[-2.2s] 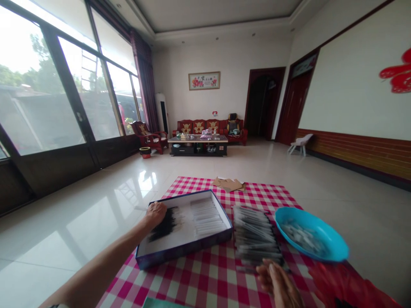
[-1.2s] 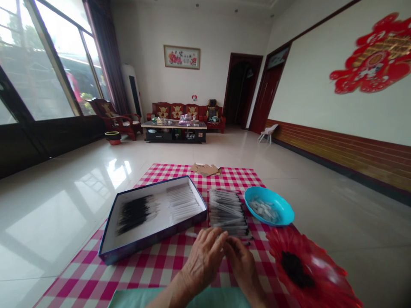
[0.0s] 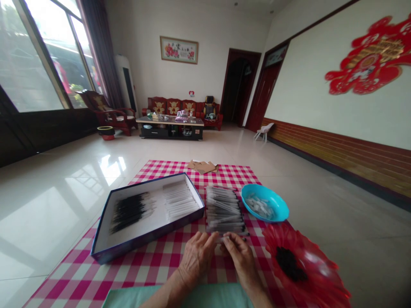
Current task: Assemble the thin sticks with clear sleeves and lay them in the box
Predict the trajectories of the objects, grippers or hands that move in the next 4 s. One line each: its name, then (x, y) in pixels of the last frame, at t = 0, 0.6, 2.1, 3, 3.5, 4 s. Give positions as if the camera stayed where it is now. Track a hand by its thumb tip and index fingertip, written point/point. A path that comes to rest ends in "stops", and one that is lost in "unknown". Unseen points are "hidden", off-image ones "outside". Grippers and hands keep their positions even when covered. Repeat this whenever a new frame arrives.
clear pen barrel: (209, 242) (214, 253) (211, 245) (211, 247) (178, 193) (181, 195)
small clear pen cap: (223, 240) (225, 244) (233, 232) hidden hidden hidden
left hand: (212, 243)/(218, 236) (221, 248)/(217, 254) (217, 240)/(215, 246) (215, 242)/(217, 246) (185, 193)/(186, 198) (183, 196)/(184, 194)
right hand: (226, 239)/(225, 236) (230, 240)/(225, 239) (234, 233)/(229, 227) (233, 228)/(231, 222) (226, 240)/(223, 233) (227, 239)/(223, 233)

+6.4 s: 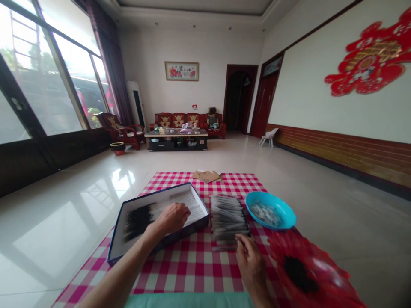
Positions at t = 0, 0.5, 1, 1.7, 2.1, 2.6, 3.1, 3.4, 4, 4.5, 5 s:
clear pen barrel: (230, 249) (223, 251) (215, 245) (208, 252) stops
left hand: (186, 215)/(187, 220) (211, 240)/(216, 238) (218, 247)/(225, 242) (220, 249)/(224, 251) (220, 249)/(221, 256) (219, 251)/(219, 254) stops
right hand: (240, 244)/(236, 237) (232, 253)/(226, 252) (228, 249)/(223, 242) (230, 241)/(229, 246) (228, 243)/(227, 246) (227, 244)/(225, 246) (225, 249)/(226, 247) (226, 246)/(224, 246) (226, 246)/(224, 245) (225, 252)/(224, 245) (226, 249)/(224, 249)

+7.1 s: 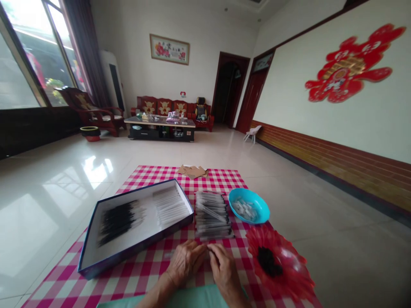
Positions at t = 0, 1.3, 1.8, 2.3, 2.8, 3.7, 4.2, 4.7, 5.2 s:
clear pen barrel: (189, 252) (185, 249) (185, 255) (124, 228) (90, 231) (198, 261) (190, 255) (198, 256) (204, 265)
thin black pen refill: hidden (216, 243) (211, 249) (155, 221) (109, 231) (120, 240) stops
left hand: (205, 253)/(207, 251) (199, 247)/(201, 247) (205, 254)/(202, 258) (151, 227)/(151, 231) (117, 228)/(119, 233) (211, 260)/(218, 258) (198, 254)/(197, 259) (201, 258)/(207, 259) (209, 259)/(207, 273)
right hand: (212, 251)/(206, 246) (234, 241)/(231, 242) (221, 244)/(220, 243) unknown

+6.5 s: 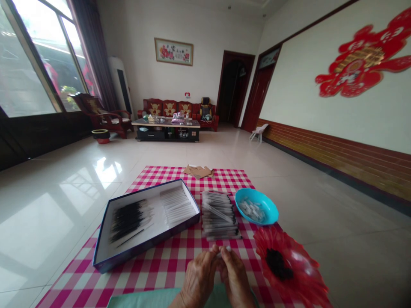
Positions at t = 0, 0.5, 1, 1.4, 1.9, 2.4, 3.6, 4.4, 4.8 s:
clear pen barrel: (207, 260) (212, 264) (211, 267) (210, 261) (205, 271) (200, 255) (172, 198) hidden hidden
small clear pen cap: (221, 250) (221, 252) (220, 255) (220, 250) (240, 233) (259, 207) hidden hidden hidden
left hand: (219, 260)/(222, 254) (216, 260)/(214, 276) (218, 260)/(215, 275) (219, 258)/(217, 265) (210, 260)/(210, 274) (204, 252)/(204, 254) (178, 199)/(179, 200) (204, 248)/(207, 253) (203, 247)/(208, 245)
right hand: (224, 250)/(219, 249) (224, 253)/(217, 247) (224, 253)/(218, 254) (224, 248)/(219, 240) (246, 231)/(241, 226) (257, 205)/(255, 204) (216, 249)/(211, 245) (229, 219)/(226, 216) (231, 226)/(227, 223)

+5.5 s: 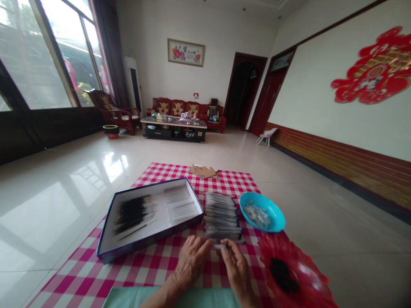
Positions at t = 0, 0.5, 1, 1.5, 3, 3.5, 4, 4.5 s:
clear pen barrel: (212, 246) (199, 252) stops
left hand: (207, 249)/(214, 242) (211, 251)/(215, 251) stops
right hand: (224, 248)/(221, 243) (220, 247)/(218, 251) (220, 249)/(218, 242) (220, 251)/(216, 245) (220, 250)/(217, 245) (221, 249)/(218, 247) (275, 249)/(272, 246) (220, 250)/(215, 245)

